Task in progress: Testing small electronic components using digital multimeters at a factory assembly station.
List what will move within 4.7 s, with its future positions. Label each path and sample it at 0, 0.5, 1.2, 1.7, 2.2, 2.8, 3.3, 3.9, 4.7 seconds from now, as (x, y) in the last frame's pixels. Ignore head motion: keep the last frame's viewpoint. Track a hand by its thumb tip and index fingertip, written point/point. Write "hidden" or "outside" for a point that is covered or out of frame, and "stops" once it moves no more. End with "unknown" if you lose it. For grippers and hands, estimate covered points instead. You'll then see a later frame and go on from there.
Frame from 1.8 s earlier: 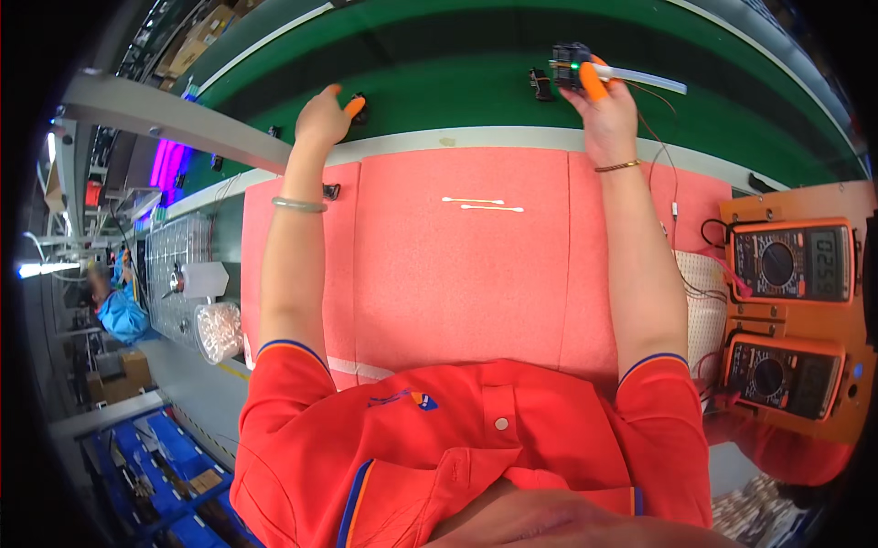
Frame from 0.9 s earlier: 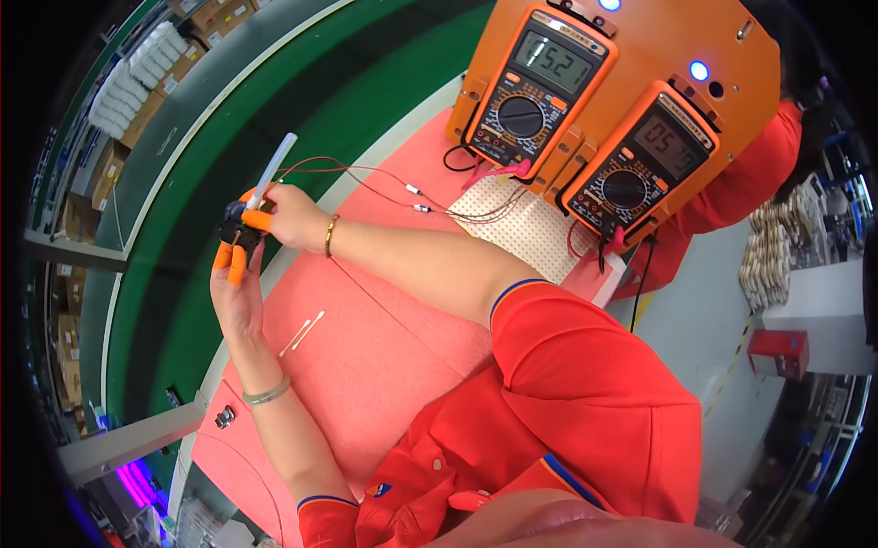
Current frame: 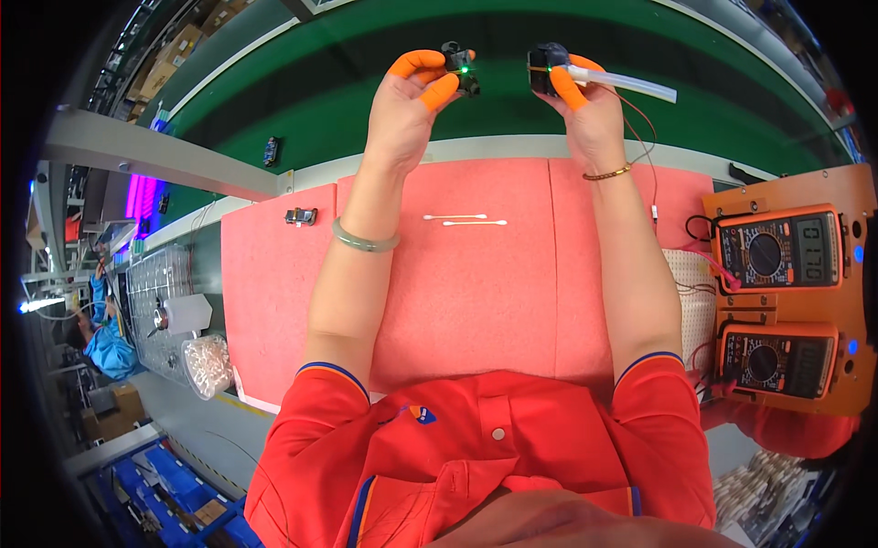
black test fixture with white tube: (549, 68) (546, 71) (562, 69) (555, 72) (522, 74) (493, 85) (500, 92) (561, 71) (568, 66)
small black electronic module: (461, 68) (456, 58) (671, 115) stops
small black electronic module: (272, 151) (272, 151) (367, 105) (438, 83) (461, 85) (478, 94) (476, 92) (475, 73) (486, 89)
left hand: (454, 79)/(447, 54) (434, 62)/(449, 43) (333, 129)/(327, 123) (460, 98)/(458, 72) (445, 87)/(456, 73) (445, 95)/(456, 83) (466, 91)/(465, 81) (469, 84)/(463, 46) (501, 101)/(485, 76)
right hand: (557, 72)/(559, 57) (559, 72)/(557, 60) (577, 76)/(570, 62) (572, 82)/(565, 67) (535, 78)/(526, 67) (496, 85)/(504, 76) (507, 90)/(500, 81) (575, 72)/(570, 60) (581, 72)/(580, 66)

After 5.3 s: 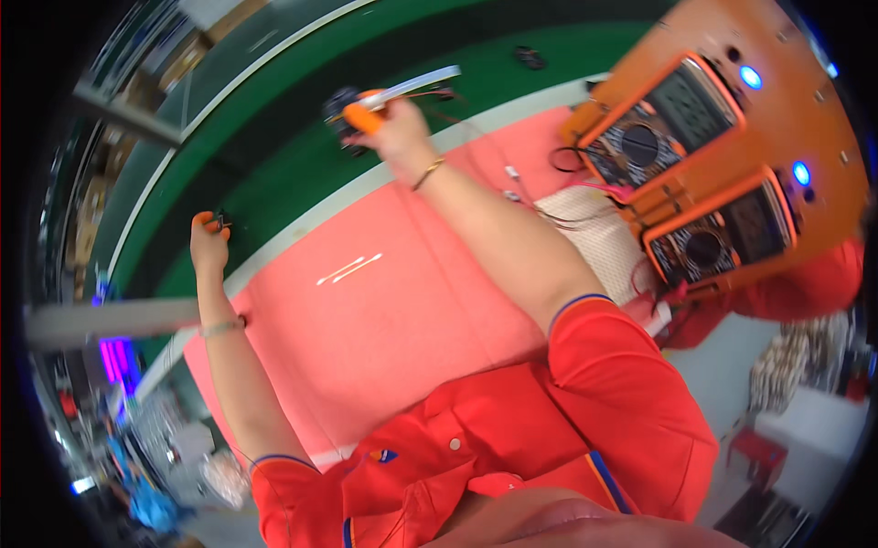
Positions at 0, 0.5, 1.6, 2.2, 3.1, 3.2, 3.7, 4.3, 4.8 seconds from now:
black test fixture with white tube: (346, 112) (328, 131) (362, 95) (366, 100) (305, 152) (306, 150) (311, 153) (364, 118) (375, 109)
small black electronic module: (424, 95) (535, 58) stops
small black electronic module: (219, 221) (341, 146) (261, 173) (273, 155) (458, 91) stops
small black electronic module: hidden hidden hidden hidden (304, 157) (304, 157) (310, 156) (267, 185) (308, 154)
left hand: (222, 228)/(211, 214) (305, 162)/(304, 139) (287, 158)/(281, 138) (275, 150)/(287, 129) (295, 164)/(291, 151) (292, 165)/(288, 154) (298, 162)/(296, 157) (258, 181)/(289, 141) (314, 144)/(311, 138)
right hand: (356, 109)/(357, 99) (334, 133)/(341, 117) (373, 91)/(367, 81) (377, 95)/(375, 86) (313, 164)/(319, 148) (311, 168)/(316, 151) (327, 157)/(329, 145) (373, 113)/(371, 106) (384, 105)/(382, 100)

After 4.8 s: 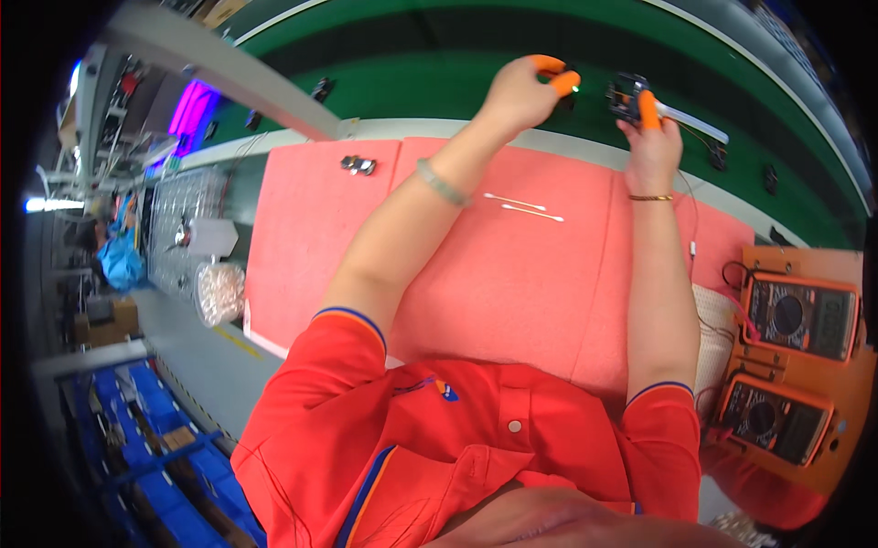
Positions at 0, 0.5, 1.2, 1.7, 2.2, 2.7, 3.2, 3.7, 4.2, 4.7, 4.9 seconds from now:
black test fixture with white tube: (630, 99) (633, 102) (600, 91) (619, 95) (619, 99) (607, 89) (639, 97) (599, 140) (593, 235) stops
small black electronic module: (565, 85) (608, 115) stops
small black electronic module: (322, 89) (398, 76) (583, 85) (612, 92) (620, 98) (591, 83) (600, 76) (552, 99) (561, 108) stops
black module with blue circuit board: (358, 164) (358, 164) (358, 164) (358, 164) (358, 164) (358, 164) (358, 164) (358, 164) (360, 168) (528, 164) (525, 173)
left hand: (566, 79)/(560, 72) (426, 60)/(422, 46) (567, 97)/(565, 66) (585, 105)/(583, 64) (556, 95)/(558, 60) (550, 88)/(552, 61) (564, 73)/(582, 53) (561, 98)/(548, 78) (367, 166)/(371, 143) (515, 148)/(547, 148) (520, 155)/(545, 151)
right hand: (641, 103)/(639, 97) (640, 104)/(638, 97) (607, 91)/(601, 82) (624, 95)/(612, 78) (599, 90)/(599, 83) (597, 88)/(598, 85) (646, 102)/(644, 94) (628, 128)/(621, 138) (644, 183)/(651, 181) (554, 167)/(560, 121) (548, 176)/(557, 134)

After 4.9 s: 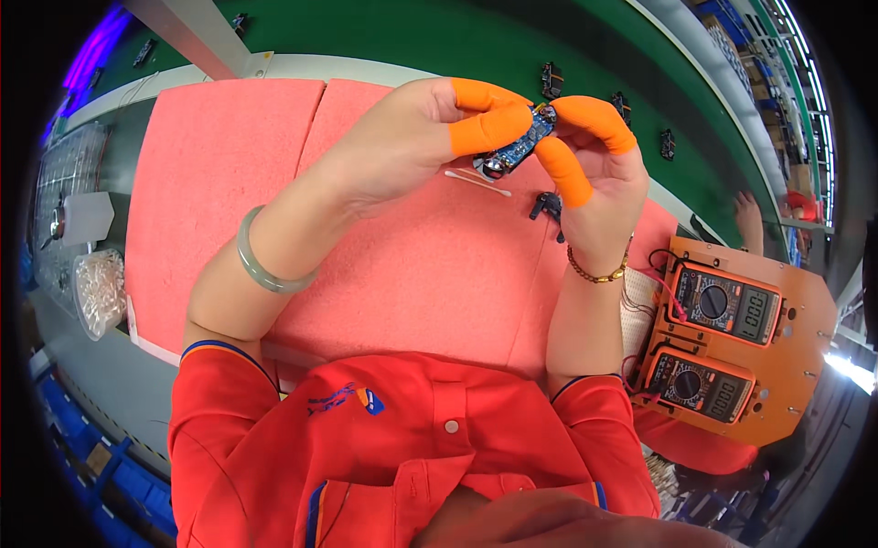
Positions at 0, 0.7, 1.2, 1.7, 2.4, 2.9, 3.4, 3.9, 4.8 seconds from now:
black module with blue circuit board: (516, 141) (541, 123) (519, 105) (528, 116) (513, 119) (513, 146) (508, 147) (482, 164) (526, 108)
left hand: (521, 120)/(536, 120) (544, 157)/(536, 115) (521, 140)/(504, 93) (521, 145)/(527, 107) (506, 137)/(521, 98) (502, 113)/(523, 114) (496, 102)/(517, 114) (481, 114)/(513, 143) (511, 135)/(530, 98)
right hand: (536, 149)/(561, 107) (569, 137)/(572, 110) (548, 121)/(550, 97) (551, 127)/(561, 99) (538, 136)/(535, 97) (552, 147)/(576, 113) (546, 145)/(571, 115) (523, 178)/(523, 168) (557, 165)/(605, 126)

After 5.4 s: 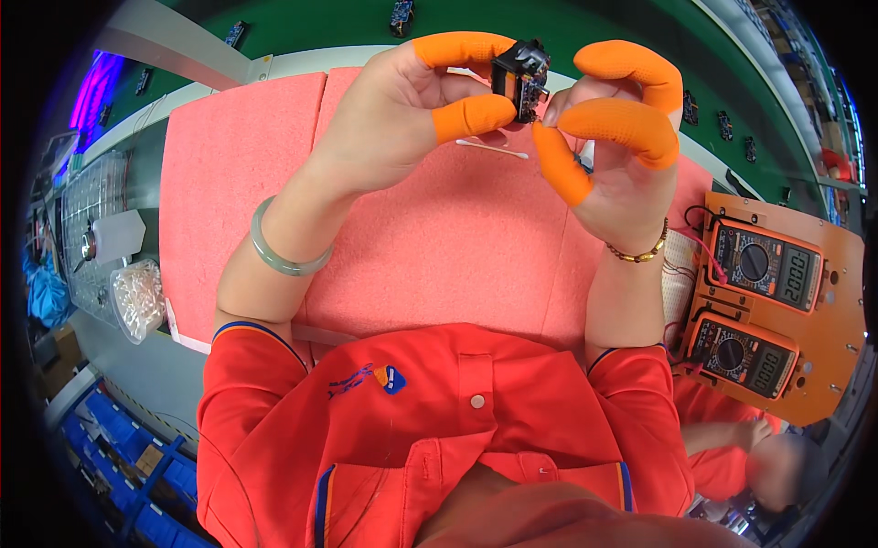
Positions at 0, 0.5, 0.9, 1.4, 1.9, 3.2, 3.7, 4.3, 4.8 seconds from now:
black test fixture with white tube: (574, 168) (574, 168) (574, 168) (574, 168) (574, 168) (575, 32) (594, 45) (502, 76) (572, 44)
black module with blue circuit board: (521, 81) (480, 68) (443, 153) (419, 215) (386, 236) stops
black tweezers: hidden hidden (690, 378) (628, 337) (600, 309) (522, 295) stops
small black electronic module: (401, 15) (401, 15) (401, 15) (401, 15) (401, 15) (550, 32) hidden hidden hidden
small black electronic module: (236, 33) (236, 33) (236, 33) (236, 33) (236, 33) (236, 33) (378, 12) outside (435, 19)
left hand: (498, 111)/(519, 53) (467, 102)/(474, 45) (462, 106)/(472, 53) (411, 215)/(423, 191) (372, 213)/(366, 182) (552, 31)/(550, 14) (356, 41)/(373, 20) outside (494, 6)/outside
right hand: (544, 136)/(568, 114) (509, 127)/(509, 116) (519, 165)/(532, 144) (635, 358)/(663, 352) (594, 321)/(604, 306) (594, 40)/(606, 33) (592, 44)/(586, 24) (507, 84)/(503, 68) (582, 37)/(575, 33)

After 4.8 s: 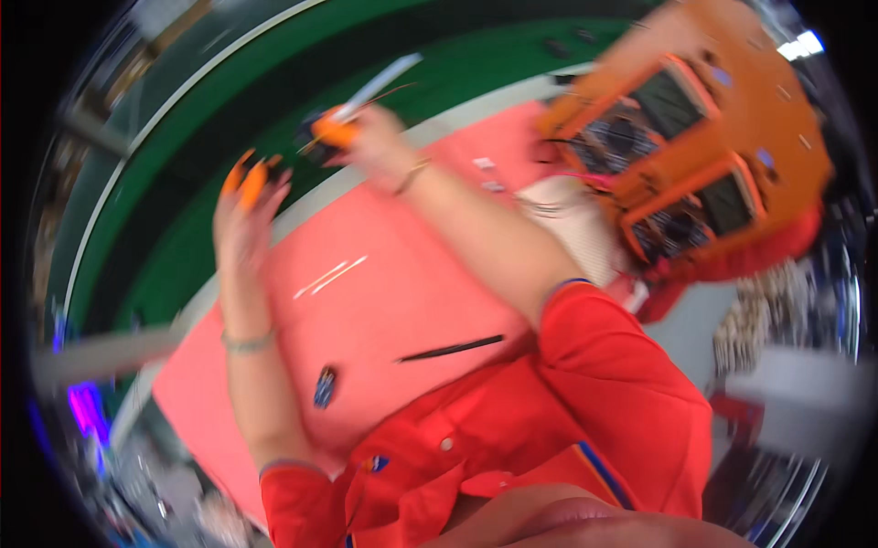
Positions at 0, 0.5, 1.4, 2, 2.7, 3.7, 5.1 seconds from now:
black test fixture with white tube: (327, 136) (309, 138) (319, 133) (296, 151) (336, 124) (331, 120) (303, 138)
small black electronic module: (266, 170) (283, 168) (285, 170) (276, 166) (243, 179) hidden (356, 98)
small black electronic module: hidden (144, 320) (144, 320) (144, 320) (144, 320) hidden (261, 169)
left hand: (255, 171)/(258, 156) (272, 179)/(275, 162) (289, 172)/(290, 155) (279, 168)/(274, 155) (249, 184)/(234, 155) (168, 284)/(171, 270) (250, 181)/(255, 164)
right hand: (326, 125)/(322, 123) (305, 137)/(310, 126) (317, 120)/(318, 114) (305, 146)/(303, 138) (342, 107)/(333, 109) (347, 95)/(330, 103) (302, 137)/(313, 124)

